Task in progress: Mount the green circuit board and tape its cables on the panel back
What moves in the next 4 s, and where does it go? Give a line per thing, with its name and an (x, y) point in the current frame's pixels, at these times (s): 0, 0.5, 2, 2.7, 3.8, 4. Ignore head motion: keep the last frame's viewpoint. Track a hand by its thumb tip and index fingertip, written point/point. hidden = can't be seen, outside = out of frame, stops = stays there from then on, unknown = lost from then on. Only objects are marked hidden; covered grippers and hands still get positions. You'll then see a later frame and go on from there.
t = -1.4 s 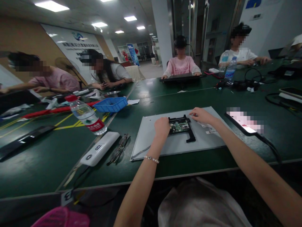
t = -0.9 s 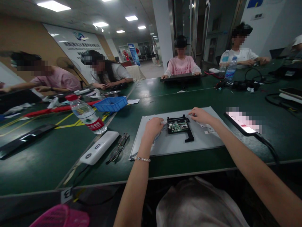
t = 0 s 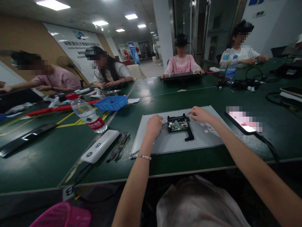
grey wire bundle: (156, 137) (155, 136) (141, 149) stops
left hand: (159, 121)/(163, 119) (166, 122)/(167, 122) (180, 128)/(171, 122) (179, 130)/(172, 119) stops
right hand: (191, 116)/(188, 115) (191, 116)/(188, 115) (191, 116)/(187, 114) (191, 115)/(189, 115) (189, 111)/(186, 111) (188, 111)/(186, 110)

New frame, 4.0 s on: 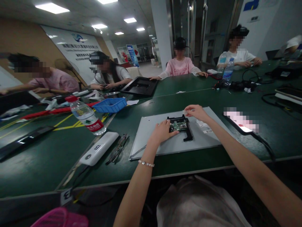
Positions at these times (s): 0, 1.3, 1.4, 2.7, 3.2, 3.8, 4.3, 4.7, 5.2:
white flat ribbon cable: (201, 124) hidden hidden hidden hidden hidden (201, 122) (200, 123) (187, 133)
left hand: (178, 131)/(171, 120) (173, 119)/(175, 120) (173, 119)/(176, 120) (166, 118)/(168, 119) (163, 117)/(165, 117) (164, 117)/(167, 118) (183, 130)/(185, 124) stops
right hand: (187, 112)/(185, 112) (177, 119)/(171, 116) (178, 118)/(172, 116) (181, 117)/(179, 118) (180, 116)/(178, 117) (184, 113)/(181, 113) (205, 123)/(204, 119) (205, 124)/(202, 122) (194, 132)/(190, 130)

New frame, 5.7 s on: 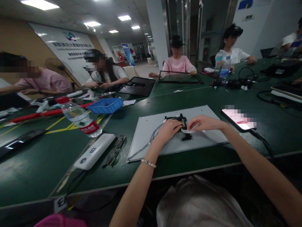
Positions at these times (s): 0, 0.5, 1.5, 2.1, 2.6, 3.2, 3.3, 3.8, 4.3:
white flat ribbon cable: (188, 131) (187, 130) (192, 131) (191, 131) (190, 130) (189, 125) (188, 124) (189, 127) (190, 129)
left hand: (183, 127)/(185, 126) (181, 125)/(184, 121) (185, 134)/(191, 132) (185, 133)/(191, 131) (183, 128)/(188, 125) (184, 133)/(190, 131) stops

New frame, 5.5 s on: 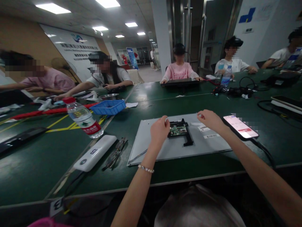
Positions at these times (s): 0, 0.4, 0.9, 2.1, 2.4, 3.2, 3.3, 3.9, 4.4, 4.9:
left hand: (168, 120)/(167, 119) (165, 119)/(165, 120) (169, 123)/(166, 125) (165, 123)/(166, 123) (169, 125)/(167, 126) (165, 126)/(166, 127) (164, 126)/(166, 127) (163, 124)/(165, 122) stops
right hand: (197, 117)/(197, 116) (180, 122)/(179, 122) (186, 116)/(183, 117) (193, 115)/(194, 109) (186, 120)/(186, 118) (188, 119)/(187, 118) (188, 119)/(187, 118) (189, 120)/(187, 119) (190, 120)/(188, 118) (192, 119)/(189, 118)

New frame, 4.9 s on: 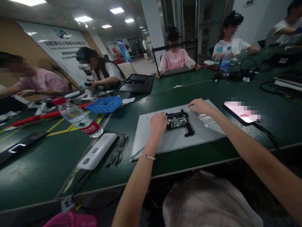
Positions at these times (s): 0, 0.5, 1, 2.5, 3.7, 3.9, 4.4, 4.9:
white flat ribbon cable: (201, 115) (201, 115) (201, 115) (201, 115) (198, 111) (194, 112) (187, 122) (190, 126)
left hand: (163, 117)/(164, 117) (166, 115)/(167, 115) (169, 116)/(170, 114) (176, 118)/(178, 116) (183, 126)/(185, 120) (183, 126)/(185, 121) (182, 125)/(184, 120) (180, 123)/(185, 117)
right hand: (190, 109)/(188, 108) (189, 110)/(188, 111) (180, 109)/(179, 109) (189, 106)/(186, 106) (194, 108)/(193, 106) (191, 110)/(189, 108) (192, 119)/(189, 116) (194, 123)/(193, 123)

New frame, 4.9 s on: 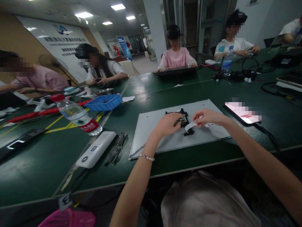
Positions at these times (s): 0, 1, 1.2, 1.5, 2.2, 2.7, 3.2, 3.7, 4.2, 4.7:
white flat ribbon cable: (190, 126) (191, 124) (192, 125) (191, 126) (188, 126) (197, 115) (196, 117) (200, 115) (201, 120) (201, 120)
left hand: (180, 123)/(185, 117) (185, 129)/(192, 128) (184, 129)/(193, 126) (185, 125)/(192, 121) (171, 112)/(171, 110) (166, 113)/(167, 112) (164, 115)/(165, 113) (164, 115)/(165, 115) (164, 117)/(166, 117) (164, 117)/(165, 118)
right hand: (194, 123)/(194, 122) (192, 123)/(190, 123) (192, 123)/(192, 123) (195, 119)/(194, 121) (192, 125)/(190, 123) (201, 112)/(200, 109) (196, 118)/(193, 114) (199, 113)/(198, 111) (190, 113)/(186, 111) (179, 111)/(176, 113)

